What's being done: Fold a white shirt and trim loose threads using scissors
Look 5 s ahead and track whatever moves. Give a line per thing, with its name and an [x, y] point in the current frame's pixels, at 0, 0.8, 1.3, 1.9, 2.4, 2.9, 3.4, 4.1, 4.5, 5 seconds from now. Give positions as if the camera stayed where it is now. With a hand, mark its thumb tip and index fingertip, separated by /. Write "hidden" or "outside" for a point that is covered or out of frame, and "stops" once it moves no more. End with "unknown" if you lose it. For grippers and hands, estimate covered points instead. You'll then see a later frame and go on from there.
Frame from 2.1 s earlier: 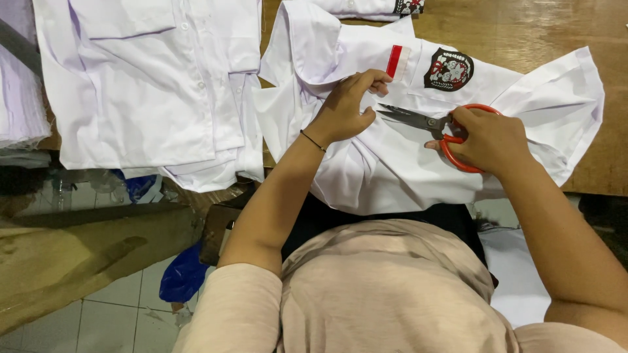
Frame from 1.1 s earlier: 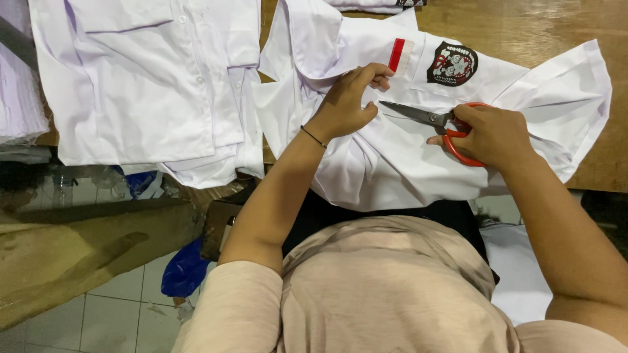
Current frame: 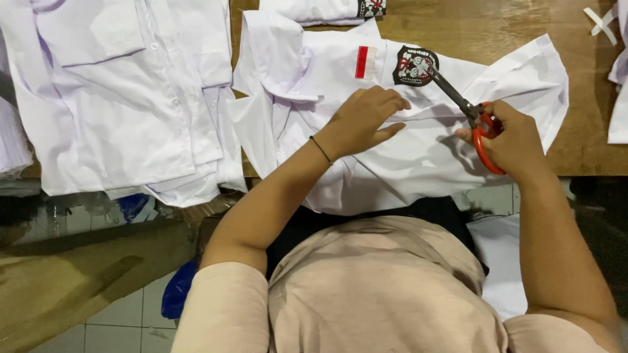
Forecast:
red-handled scissors: [472, 114] [457, 124] [457, 123] [460, 123] [461, 122] [481, 112] [448, 123] [413, 107] [436, 88] [424, 94]
left hand: [404, 126]/[407, 111] [399, 108]/[404, 93] [397, 107]/[403, 92] [393, 104]/[402, 92] [392, 105]/[404, 91] [394, 100]/[404, 90] [331, 100]/[343, 86] [282, 108]/[290, 104] [295, 87]/[291, 84] [322, 106]/[332, 101]
right hand: [457, 134]/[478, 121] [449, 144]/[481, 114] [447, 137]/[478, 111] [449, 137]/[485, 118] [451, 131]/[489, 117] [465, 132]/[499, 114] [431, 142]/[461, 131] [416, 131]/[423, 115] [427, 107]/[442, 96] [430, 117]/[435, 101]

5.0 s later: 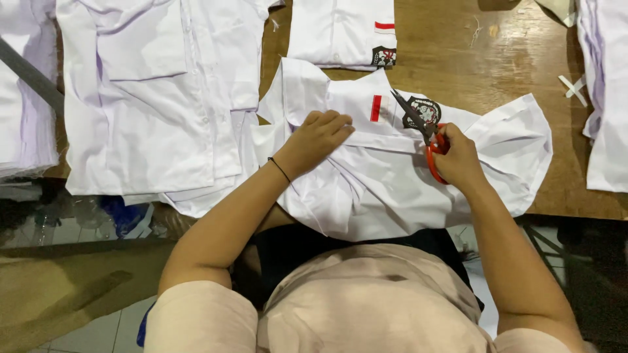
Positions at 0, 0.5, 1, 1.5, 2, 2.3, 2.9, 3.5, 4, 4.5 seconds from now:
red-handled scissors: [428, 132] [429, 134] [427, 134] [424, 133] [408, 158] [387, 163] [387, 156] [385, 155] [385, 156] [392, 150]
left hand: [341, 134]/[350, 130] [346, 139]/[342, 132] [337, 122]/[335, 124] [340, 140]/[337, 134] [336, 130]/[337, 134] [328, 132]/[335, 121] stops
right hand: [433, 152]/[438, 139] [432, 154]/[436, 143] [430, 153]/[434, 142] [430, 154]/[432, 140] [403, 175]/[429, 160] [392, 177]/[406, 160] [390, 171]/[406, 149] [386, 170]/[398, 147] [392, 168]/[399, 150] [403, 166]/[407, 144]

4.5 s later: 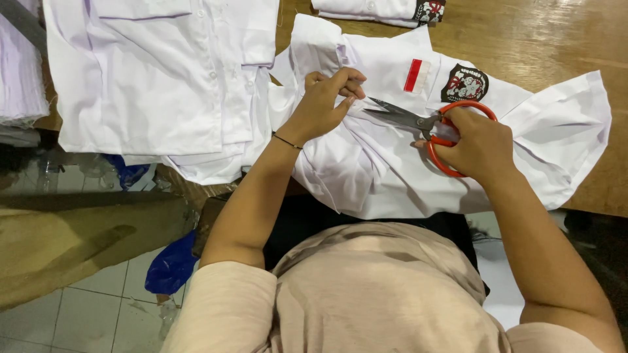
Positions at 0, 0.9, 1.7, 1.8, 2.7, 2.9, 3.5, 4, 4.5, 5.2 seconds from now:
red-handled scissors: [426, 126] [411, 123] [413, 124] [412, 124] [485, 130] [494, 141] [489, 149] [489, 148] [485, 146] [417, 134]
white shirt with badge and flag patch: [432, 128] [429, 128] [429, 129] [429, 128] [444, 134] [445, 135] [448, 137] [447, 138] [442, 137] [432, 133]
left hand: [352, 101]/[364, 82] [348, 99]/[360, 78] [346, 99]/[361, 80] [347, 98]/[360, 80] [365, 113]/[375, 96] [368, 114]/[378, 98] [371, 102]/[369, 111] [365, 122]/[369, 109] [356, 114]/[366, 106] [351, 107]/[354, 103]
right hand: [436, 146]/[444, 120] [406, 142]/[435, 118] [405, 136]/[438, 124] [407, 136]/[437, 123] [466, 149]/[495, 138] [474, 158]/[501, 155] [481, 165]/[496, 154] [483, 167]/[496, 154] [481, 167]/[494, 151] [420, 148]/[443, 127]

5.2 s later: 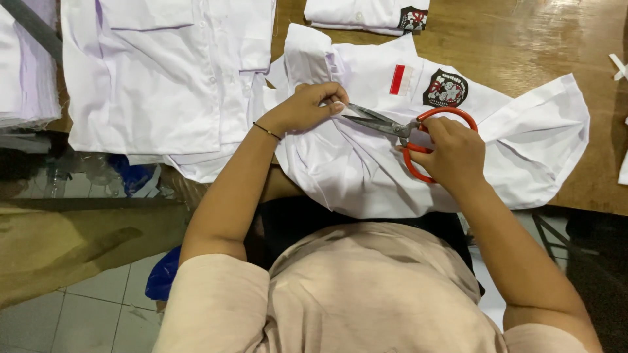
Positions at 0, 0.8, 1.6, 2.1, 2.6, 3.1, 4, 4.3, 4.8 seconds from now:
red-handled scissors: [403, 132] [389, 124] [389, 123] [389, 120] [389, 121] [389, 120] [389, 120] [408, 114] [520, 118]
left hand: [342, 109]/[345, 105] [332, 105]/[349, 76] [332, 110]/[346, 77] [336, 110]/[350, 87] [334, 114]/[350, 89] [332, 113]/[350, 90] [332, 114]/[350, 89] [336, 112]/[351, 88] [352, 123]/[351, 117]
right hand: [406, 146]/[427, 126] [398, 128]/[413, 121] [388, 124]/[415, 116] [386, 129]/[415, 113] [382, 131]/[408, 108] [383, 131]/[406, 108] [382, 134]/[411, 111] [399, 133]/[430, 108] [499, 135]/[525, 127]

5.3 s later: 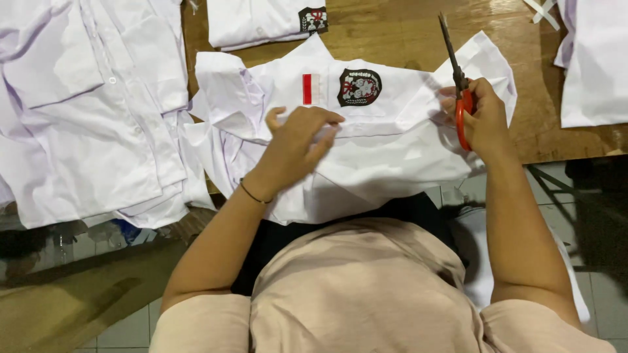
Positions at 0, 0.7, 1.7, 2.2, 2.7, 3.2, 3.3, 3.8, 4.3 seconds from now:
red-handled scissors: [460, 82] [485, 72] [409, 30] stops
white shirt with badge and flag patch: [353, 135] [351, 128] [350, 128] [347, 130] [348, 137] [355, 141] [357, 143] [355, 147] [364, 150]
left hand: [336, 130]/[341, 126] [412, 128]/[418, 100] [458, 117]/[453, 121] [444, 103]/[438, 105] [446, 150]/[452, 123] [450, 152]/[452, 131] [449, 152]/[453, 133] [426, 160]/[440, 145] [215, 166]/[221, 130]
right hand: [443, 99]/[460, 99] [483, 96]/[500, 80] [422, 42]/[431, 19] [456, 130]/[463, 113] [457, 121]/[459, 119] [481, 107]/[483, 119] [495, 104]/[494, 110] [500, 115]/[515, 90] [533, 125]/[539, 120]

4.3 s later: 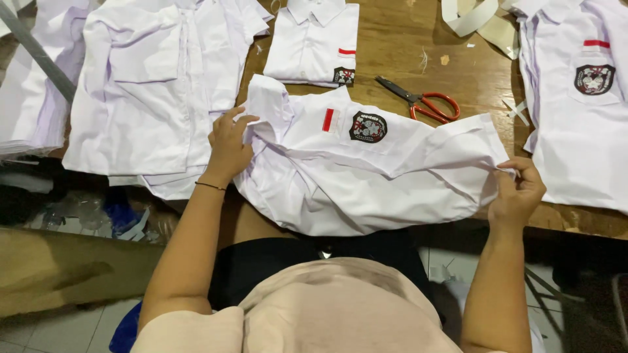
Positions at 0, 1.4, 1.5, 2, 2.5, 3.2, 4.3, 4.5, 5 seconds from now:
white shirt with badge and flag patch: [363, 162] [362, 155] [363, 155] [359, 157] [379, 158] [394, 155] [389, 155] [387, 159] [389, 148]
left hand: [242, 149]/[256, 122] [270, 194]/[256, 175] [272, 194]/[262, 176] [293, 192]/[286, 161] [259, 160]/[269, 154] [265, 118]/[265, 122] [307, 142]/[306, 146] [307, 147]/[298, 148] [266, 134]/[260, 115]
right hand: [497, 172]/[501, 167] [287, 230]/[292, 212] [287, 228]/[293, 211] [340, 183]/[341, 180] [392, 143]/[392, 136] [350, 211]/[369, 192] [417, 201]/[414, 204] [449, 190]/[451, 194] [510, 130]/[525, 137]

